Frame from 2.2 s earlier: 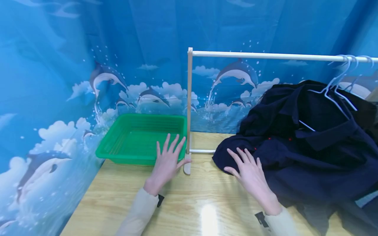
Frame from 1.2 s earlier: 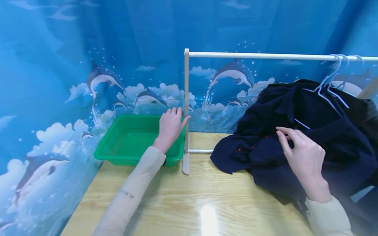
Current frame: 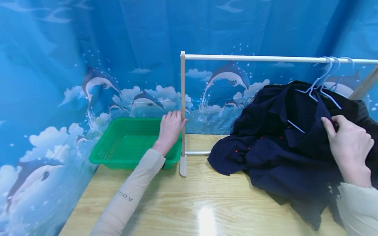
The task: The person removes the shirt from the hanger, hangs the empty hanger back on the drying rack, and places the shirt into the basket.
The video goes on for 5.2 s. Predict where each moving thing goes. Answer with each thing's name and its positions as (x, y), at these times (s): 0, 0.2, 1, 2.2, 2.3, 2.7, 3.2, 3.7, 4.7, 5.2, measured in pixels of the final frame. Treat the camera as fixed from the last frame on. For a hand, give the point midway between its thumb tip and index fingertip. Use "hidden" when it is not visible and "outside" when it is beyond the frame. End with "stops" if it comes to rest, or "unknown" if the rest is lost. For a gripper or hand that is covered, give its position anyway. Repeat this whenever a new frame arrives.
navy blue shirt: (289, 149) (289, 149) (281, 148) (267, 163) (267, 164) (260, 165) (258, 164) (249, 160) (228, 158) (222, 160)
light blue wire hanger: (310, 109) (310, 109) (299, 109) (265, 136) (262, 138) (252, 141) (251, 143) (246, 139) (223, 143) (216, 144)
left hand: (184, 118) (184, 118) (184, 119) (184, 120) (184, 121) (201, 123) (207, 129) (198, 129) (179, 140) (170, 141)
right hand: (331, 120) (332, 119) (330, 120) (295, 148) (293, 150) (286, 157) (284, 153) (276, 145) (261, 143) (255, 145)

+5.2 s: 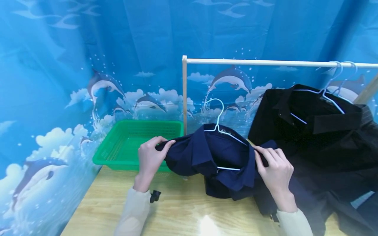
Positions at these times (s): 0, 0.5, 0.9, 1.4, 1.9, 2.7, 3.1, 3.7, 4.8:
navy blue shirt: (221, 163) (215, 164) stops
light blue wire hanger: (216, 146) (209, 145) (210, 145) (213, 144) (214, 144) (210, 146) (209, 149) (208, 149) (217, 144)
left hand: (171, 143) (163, 144) (164, 147) (165, 147) (166, 147) (171, 148) (172, 147) (177, 146) (167, 146)
right hand: (256, 148) (250, 146) (251, 145) (254, 143) (255, 143) (251, 145) (248, 147) (248, 146) (256, 144)

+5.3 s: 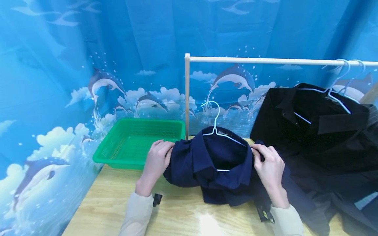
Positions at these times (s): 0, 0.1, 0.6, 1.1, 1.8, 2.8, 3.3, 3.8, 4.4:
navy blue shirt: (217, 168) (218, 168) (213, 172) (213, 173) (213, 171) (221, 173) (219, 172) (219, 175) (218, 177)
light blue wire hanger: (213, 148) (213, 149) (203, 154) (198, 149) (198, 146) (201, 144) (198, 145) (200, 150) (205, 155)
right hand: (253, 147) (252, 147) (242, 151) (252, 147) (246, 148) (266, 142) (257, 146) (247, 150) (244, 153)

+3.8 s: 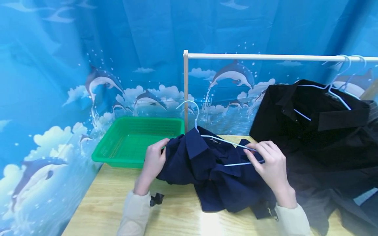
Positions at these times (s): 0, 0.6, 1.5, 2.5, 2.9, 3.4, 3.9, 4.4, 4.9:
light blue wire hanger: (200, 148) (205, 153) (211, 149) (263, 130) (267, 120) (256, 106) (247, 108) (247, 105) (244, 105)
left hand: (171, 143) (177, 145) (181, 145) (166, 140) (168, 141) (169, 142) (170, 142) (171, 142) (184, 146)
right hand: (246, 148) (243, 152) (252, 150) (307, 145) (307, 136) (295, 117) (279, 116) (280, 119) (256, 140)

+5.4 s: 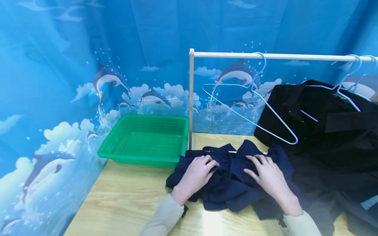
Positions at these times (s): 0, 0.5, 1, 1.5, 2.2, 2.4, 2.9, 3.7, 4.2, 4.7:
navy blue shirt: (230, 179) (231, 179) (231, 179) (228, 179) (228, 177) (228, 178) (224, 182) (226, 183) (220, 182) (211, 181)
left hand: (217, 168) (215, 173) (189, 164) (168, 173) (180, 182) (187, 177) (209, 175) (207, 179) stops
right hand: (245, 164) (243, 173) (264, 185) (262, 171) (255, 166) (247, 164) (223, 183) (268, 158) (248, 152) (212, 175)

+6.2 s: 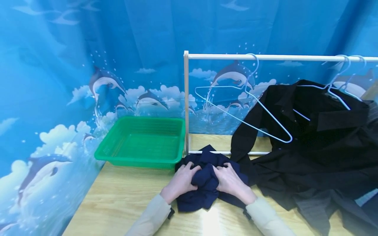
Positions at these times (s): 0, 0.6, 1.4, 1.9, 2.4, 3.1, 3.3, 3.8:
navy blue shirt: (207, 180) (212, 180) (171, 139) (143, 121) (146, 140) (149, 143) stops
left hand: (199, 178) (204, 176) (168, 132) (137, 116) unknown
right hand: (213, 178) (220, 175) (185, 138) (157, 121) (154, 143) (170, 136) (176, 136) (198, 140)

